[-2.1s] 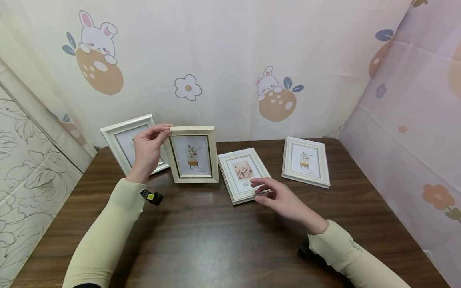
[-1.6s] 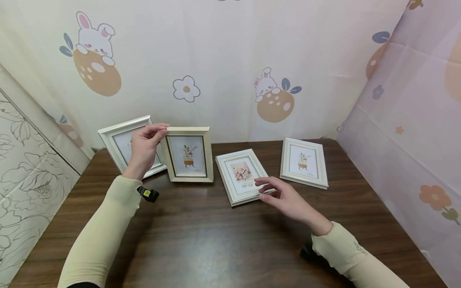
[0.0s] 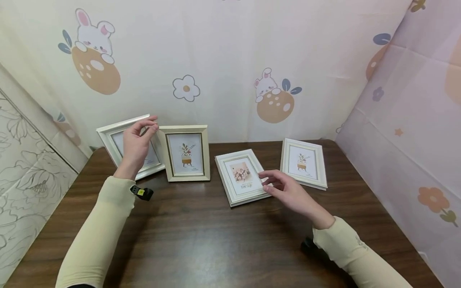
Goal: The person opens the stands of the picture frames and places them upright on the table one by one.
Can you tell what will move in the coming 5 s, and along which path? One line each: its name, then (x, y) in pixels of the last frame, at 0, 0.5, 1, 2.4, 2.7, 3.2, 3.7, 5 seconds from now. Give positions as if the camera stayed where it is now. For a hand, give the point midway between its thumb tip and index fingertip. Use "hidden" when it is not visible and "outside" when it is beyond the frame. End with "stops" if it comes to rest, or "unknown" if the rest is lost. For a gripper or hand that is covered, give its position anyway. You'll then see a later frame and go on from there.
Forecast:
left hand: (164, 125) (168, 136) (192, 162) (214, 215) (213, 227) (214, 219) (212, 204) (195, 189)
right hand: (269, 182) (274, 170) (270, 175) (260, 144) (259, 145) (257, 151) (256, 149) (269, 143)

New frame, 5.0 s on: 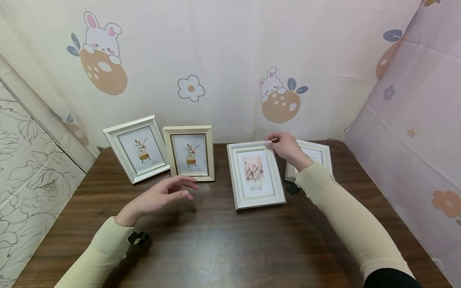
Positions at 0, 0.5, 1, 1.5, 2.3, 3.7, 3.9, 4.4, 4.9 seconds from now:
white picture frame with pink flower photo: (254, 174) (257, 176) (257, 171) (255, 172) (260, 185) (268, 197) (271, 199) (280, 208) (281, 208)
left hand: (199, 189) (201, 191) (203, 195) (207, 195) (223, 202) (240, 215) (239, 214) (238, 209) (238, 206)
right hand: (274, 143) (280, 143) (286, 136) (289, 137) (292, 147) (297, 150) (299, 152) (295, 155) (294, 155)

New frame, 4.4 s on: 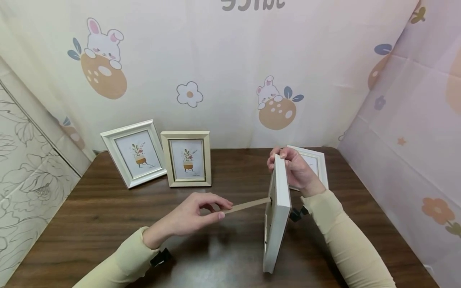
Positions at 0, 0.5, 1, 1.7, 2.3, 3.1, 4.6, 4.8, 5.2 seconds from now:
white picture frame with pink flower photo: (277, 211) (278, 212) (276, 210) (275, 199) (270, 177) (253, 155) (244, 154) stops
left hand: (235, 213) (235, 211) (234, 209) (218, 203) (206, 207) (204, 220) (199, 189) (200, 192) (204, 204)
right hand: (291, 160) (290, 160) (291, 158) (298, 154) (305, 142) (285, 129) (282, 129) (288, 134) (304, 140)

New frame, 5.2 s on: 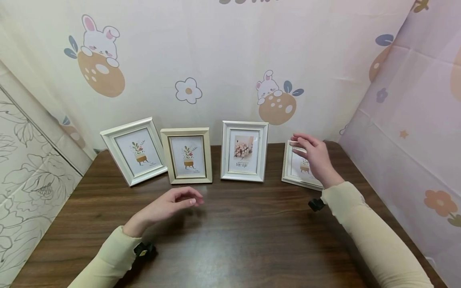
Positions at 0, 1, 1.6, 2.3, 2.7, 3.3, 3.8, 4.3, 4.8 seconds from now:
white picture frame with plant print: (305, 165) (305, 165) (305, 164) (306, 162) (306, 161) (310, 160) (312, 161) (313, 158) (305, 150)
left hand: (205, 202) (211, 204) (210, 203) (207, 205) (199, 200) (192, 195) (192, 196) (196, 197) (201, 200)
right hand: (304, 136) (331, 140) (332, 150) (336, 146) (338, 141) (342, 135) (347, 134) (351, 134) (351, 126)

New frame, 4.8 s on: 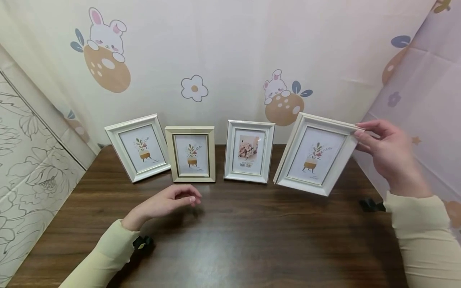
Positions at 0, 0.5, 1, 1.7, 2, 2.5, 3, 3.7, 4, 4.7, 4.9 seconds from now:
white picture frame with plant print: (316, 154) (295, 172) (284, 183) (280, 194) (276, 192) (274, 189) (276, 191) (285, 194) (293, 192) (317, 189) (323, 180)
left hand: (204, 201) (209, 206) (218, 203) (250, 210) (255, 217) (256, 220) (253, 215) (249, 210) (242, 208) (227, 206) (223, 206)
right hand: (363, 130) (336, 143) (323, 146) (311, 140) (306, 138) (304, 137) (304, 139) (308, 140) (320, 141) (358, 155) (370, 150)

